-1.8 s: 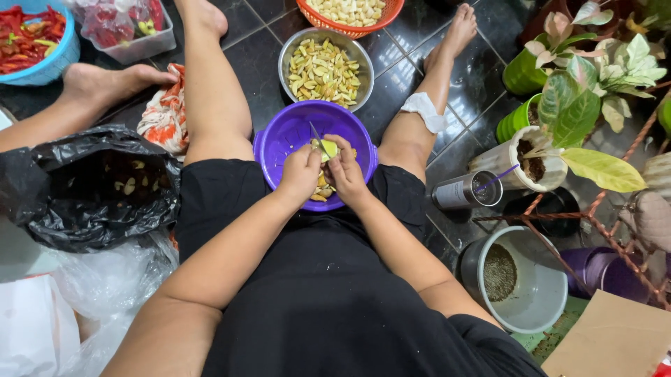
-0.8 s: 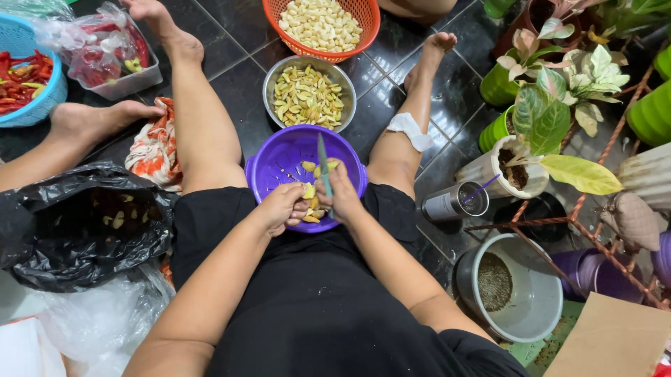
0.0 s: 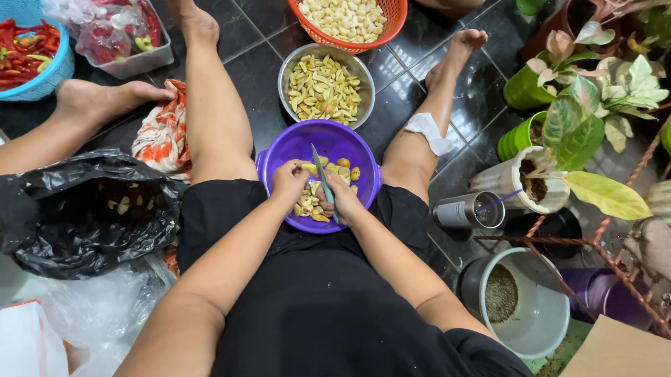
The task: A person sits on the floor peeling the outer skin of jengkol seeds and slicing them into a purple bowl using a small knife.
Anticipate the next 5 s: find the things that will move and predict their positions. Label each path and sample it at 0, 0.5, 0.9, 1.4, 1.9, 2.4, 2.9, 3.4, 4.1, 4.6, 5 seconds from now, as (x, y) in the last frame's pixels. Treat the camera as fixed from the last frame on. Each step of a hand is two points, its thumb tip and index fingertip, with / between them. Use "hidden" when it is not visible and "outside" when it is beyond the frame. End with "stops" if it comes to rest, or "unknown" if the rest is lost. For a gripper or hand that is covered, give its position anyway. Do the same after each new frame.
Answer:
small knife with teal handle: (324, 182) (321, 180) (313, 178) (310, 178) (309, 178) (309, 177) (310, 182) (342, 133) (346, 139) (332, 177) (327, 174)
yellow jengkol seed: (307, 168) (308, 171) (307, 170) (307, 174) (308, 174) (311, 178) (309, 182) (310, 141) hidden hidden hidden
left hand: (306, 173)/(308, 165) (307, 174)/(302, 169) (304, 173)/(298, 170) (304, 175)/(299, 173) (306, 177)/(300, 175) (307, 181)/(303, 179) (303, 182)/(298, 180) (309, 139)/(305, 147) (305, 179)/(306, 178) (315, 167)/(308, 162) (309, 167)/(311, 161)
right hand: (328, 174)/(317, 171) (327, 177)/(320, 165) (322, 183)/(314, 166) (321, 186)/(312, 168) (319, 186)/(313, 168) (319, 184)/(312, 170) (315, 188)/(308, 173) (349, 125)/(346, 118) (346, 136)/(342, 122) (336, 168)/(323, 167) (332, 166)/(320, 160)

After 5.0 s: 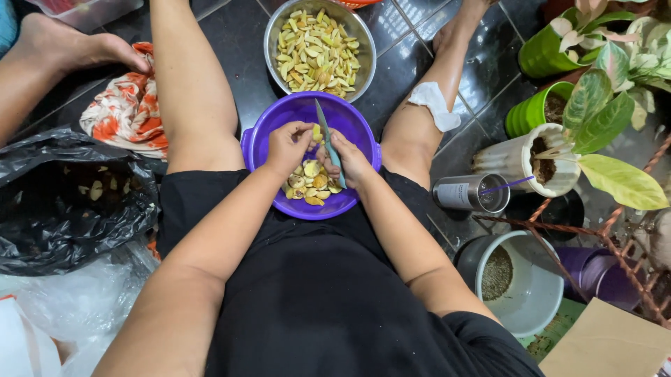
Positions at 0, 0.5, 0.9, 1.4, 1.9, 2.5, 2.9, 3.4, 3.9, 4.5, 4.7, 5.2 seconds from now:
small knife with teal handle: (329, 142) (317, 138) (317, 137) (317, 136) (317, 134) (318, 131) (345, 87) (355, 72) (386, 133) (366, 140) (351, 144) (326, 135)
yellow jengkol seed: (316, 132) (310, 128) (310, 129) (312, 131) (317, 133) (319, 135) (314, 96) hidden hidden hidden hidden hidden
yellow jengkol seed: hidden hidden hidden hidden hidden hidden hidden hidden hidden (322, 139) (318, 127) (320, 125)
left hand: (310, 133)/(312, 126) (306, 128)/(301, 121) (305, 128)/(301, 121) (307, 129)/(305, 125) (309, 131)/(307, 128) (310, 134)/(310, 130) (308, 90)/(310, 93) (317, 133)/(318, 133) (318, 141)/(317, 140) (321, 141)/(318, 135) (323, 135)/(319, 126) (322, 131)/(313, 119)
right hand: (335, 134)/(321, 126) (326, 141)/(316, 122) (325, 142)/(316, 122) (323, 143)/(315, 123) (324, 139)/(317, 124) (324, 138)/(317, 125) (357, 85)/(350, 74) (357, 61)/(344, 56) (388, 126)/(371, 116) (368, 132)/(354, 127) (355, 134)/(340, 129) (335, 139)/(327, 119)

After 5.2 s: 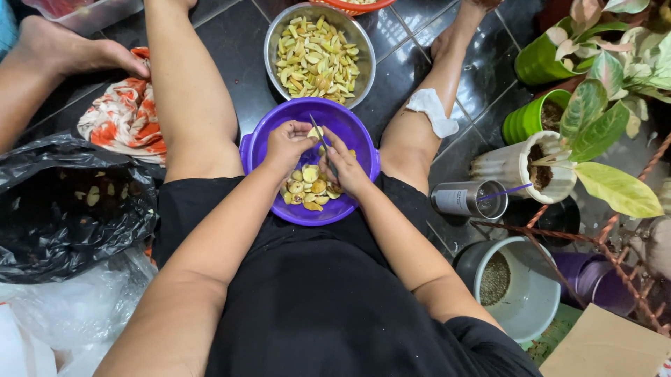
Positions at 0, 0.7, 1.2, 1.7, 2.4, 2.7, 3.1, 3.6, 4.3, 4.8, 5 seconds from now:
small knife with teal handle: (323, 143) (330, 139) (324, 143) (322, 139) (331, 143) (339, 146) (333, 148) (335, 150) (318, 143) stops
yellow jengkol seed: (317, 133) (323, 130) (322, 133) (324, 137) (321, 147) (308, 148) (317, 146) (319, 139) stops
left hand: (318, 140)/(309, 126) (318, 134)/(318, 128) (316, 137)/(316, 134) (319, 142)/(317, 137) (315, 148)/(314, 143) (311, 133)/(315, 139) (320, 144)/(317, 137) (313, 137)/(309, 135) (305, 130)/(303, 130) stops
right hand: (332, 148)/(324, 127) (337, 146)/(331, 123) (332, 151)/(328, 125) (330, 148)/(327, 125) (343, 141)/(329, 132) (347, 137)/(331, 127) (339, 141)/(323, 130) (342, 144)/(326, 128) (328, 149)/(316, 129) stops

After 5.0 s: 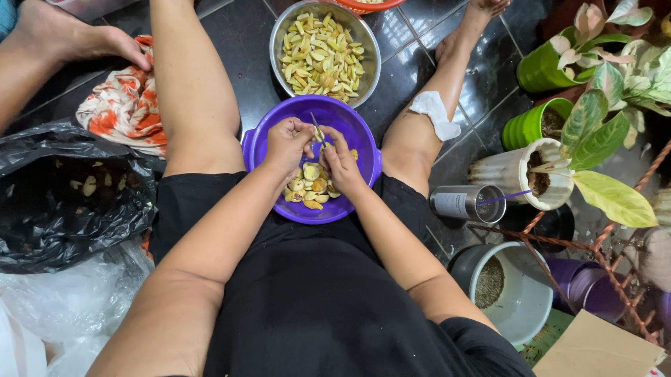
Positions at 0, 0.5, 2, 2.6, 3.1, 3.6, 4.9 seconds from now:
small knife with teal handle: (321, 139) (323, 137) (345, 84) (342, 92) (338, 89) (334, 88) (333, 84)
yellow jengkol seed: (319, 134) (323, 138) (322, 66) (331, 83) (330, 82) (330, 82) (335, 90)
left hand: (312, 128)/(310, 129) (316, 131)/(314, 130) (321, 68)/(318, 51) (326, 78)/(321, 72) (326, 74)/(319, 71) (321, 75)/(315, 75) (328, 92)/(323, 89)
right hand: (330, 146)/(321, 126) (331, 143)/(323, 128) (354, 81)/(341, 66) (350, 93)/(341, 75) (348, 97)/(341, 68) (343, 98)/(336, 70) (344, 93)/(338, 82)

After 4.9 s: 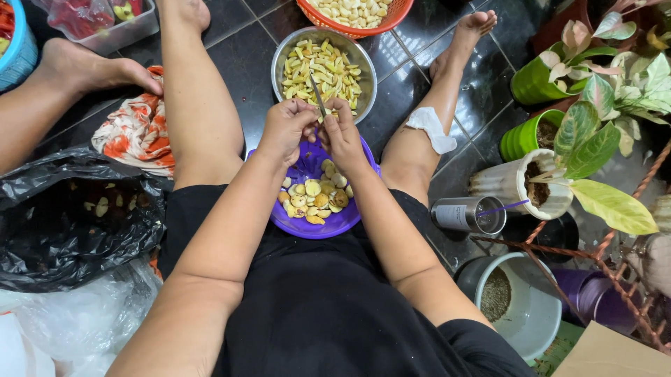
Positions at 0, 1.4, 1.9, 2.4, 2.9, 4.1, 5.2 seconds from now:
small knife with teal handle: (321, 107) (465, 175) (411, 179) (372, 181) (341, 183) (323, 160) (321, 162)
left hand: (317, 114)/(313, 111) (302, 154)/(302, 148) (306, 185)/(306, 178) (312, 202)/(311, 189) (304, 143)/(306, 122) (303, 143)/(307, 138) (309, 146)/(312, 146)
right hand: (331, 114)/(326, 105) (377, 101)/(466, 45) (423, 211)/(464, 140) (556, 238)/(532, 17) (345, 165)/(341, 143) (332, 162)/(327, 137) (332, 168)/(327, 136)

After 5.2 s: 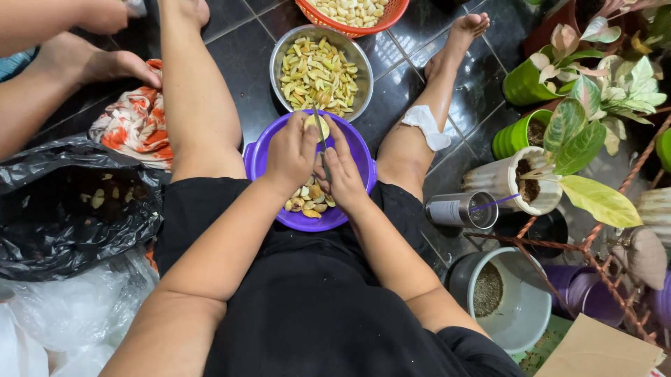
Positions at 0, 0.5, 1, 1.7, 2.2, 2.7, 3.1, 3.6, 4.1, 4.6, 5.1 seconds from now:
small knife with teal handle: (322, 143) (322, 146) (323, 144) (317, 142) (319, 137) (315, 140) (311, 144) (313, 136) (323, 138) (340, 145) (323, 151)
round yellow jengkol seed: (317, 128) (313, 132) (314, 137) (304, 149) (312, 150) (316, 159) (320, 166) (322, 151) (325, 140) (303, 142) (287, 147)
left hand: (312, 125)/(313, 128) (326, 154)/(313, 118) (287, 123)/(315, 121) (261, 107)/(312, 148) (259, 108)/(315, 146) (235, 98)/(307, 153) (219, 121)/(309, 157) (235, 113)/(313, 140) (335, 152)/(318, 133) (304, 148)/(307, 132) (281, 137)/(299, 139)
right hand: (332, 149)/(328, 119) (330, 153)/(323, 118) (337, 150)/(321, 123) (327, 174)/(326, 137) (326, 161)/(327, 129) (330, 176)/(320, 142) (325, 177)/(320, 154) (321, 167)/(321, 127) (333, 159)/(328, 123) (347, 135)/(336, 122) (330, 158)/(328, 140)

